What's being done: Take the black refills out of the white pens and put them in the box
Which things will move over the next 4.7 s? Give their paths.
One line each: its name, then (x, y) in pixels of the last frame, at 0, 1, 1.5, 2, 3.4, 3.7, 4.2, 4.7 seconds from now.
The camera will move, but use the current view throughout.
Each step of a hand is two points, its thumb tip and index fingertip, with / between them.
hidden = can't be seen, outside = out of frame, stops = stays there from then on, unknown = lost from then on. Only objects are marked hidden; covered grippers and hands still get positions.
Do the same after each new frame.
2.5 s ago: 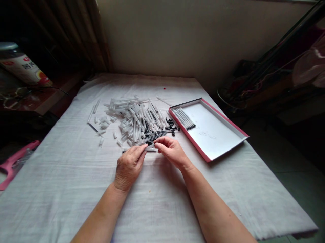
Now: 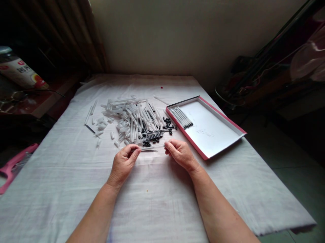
white pen: (150, 147) (151, 146) (152, 150) (154, 147) (150, 154) (151, 154) (152, 148) (190, 109)
white pen: hidden hidden hidden hidden hidden hidden (135, 153) (134, 144)
left hand: (141, 149)/(140, 150) (140, 148)/(139, 153) (143, 153)/(143, 151) (111, 146)/(117, 140) (141, 155)/(142, 153) (144, 157)/(146, 154) (140, 152)/(142, 145) (133, 146)/(135, 142)
right hand: (165, 143)/(166, 152) (167, 141)/(168, 149) (160, 150)/(157, 145) (161, 148)/(160, 150) (158, 154)/(153, 153) (158, 155)/(154, 154) (162, 148)/(158, 147) (192, 112)/(191, 112)

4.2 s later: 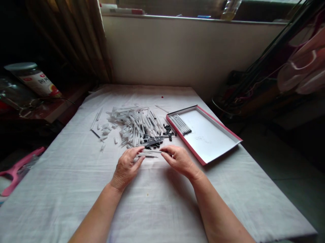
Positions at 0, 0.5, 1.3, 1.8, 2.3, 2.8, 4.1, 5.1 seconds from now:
white pen: (154, 151) (189, 117) (185, 120) (188, 122) stops
white pen: (137, 157) (136, 149) (136, 148) (135, 149) (136, 149) (140, 148) stops
black refill: hidden hidden hidden hidden (165, 128) (152, 141) (165, 136) hidden
left hand: (142, 156)/(144, 149) (135, 150)/(137, 146) (135, 149)/(137, 146) (134, 149)/(137, 146) (135, 150)/(137, 145) (137, 152)/(138, 148) (135, 151)/(138, 147) (139, 153)/(140, 149)
right hand: (163, 153)/(159, 152) (191, 120)/(191, 120) (186, 121)/(184, 119) (163, 129)/(165, 129) (165, 130)/(164, 130) (157, 139)/(155, 140) (181, 126)/(180, 129) (159, 148)/(158, 146)

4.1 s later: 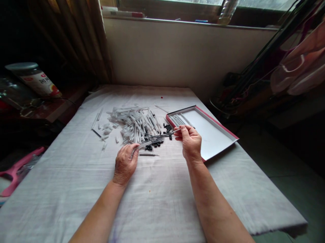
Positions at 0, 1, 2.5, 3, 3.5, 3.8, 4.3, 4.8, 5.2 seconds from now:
white pen: (142, 146) (143, 147) (153, 153) stops
black pen end plug: hidden (159, 144) (162, 152) stops
left hand: (136, 149)/(139, 146) (140, 152)/(141, 148) (146, 156)/(148, 152) (147, 157)/(150, 154) stops
right hand: (181, 125)/(179, 128) (159, 147)/(158, 145) (162, 151)/(159, 149) (163, 149)/(164, 159) (163, 150)/(162, 156) (163, 151)/(163, 158) stops

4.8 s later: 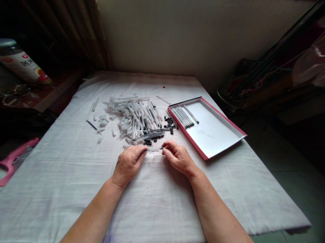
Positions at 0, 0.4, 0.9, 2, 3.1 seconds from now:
white pen: (153, 149) (154, 149) (155, 150) (154, 145) (145, 147)
translucent pen cap: hidden hidden hidden (100, 131) (132, 143)
left hand: (145, 153)/(148, 149) (145, 154)/(148, 150) (148, 154)/(148, 150) (110, 138)/(108, 135) (132, 140)/(130, 140)
right hand: (163, 150)/(162, 149) (164, 150)/(162, 152) (167, 146)/(169, 157) (163, 149)/(160, 148) (159, 154)/(155, 153)

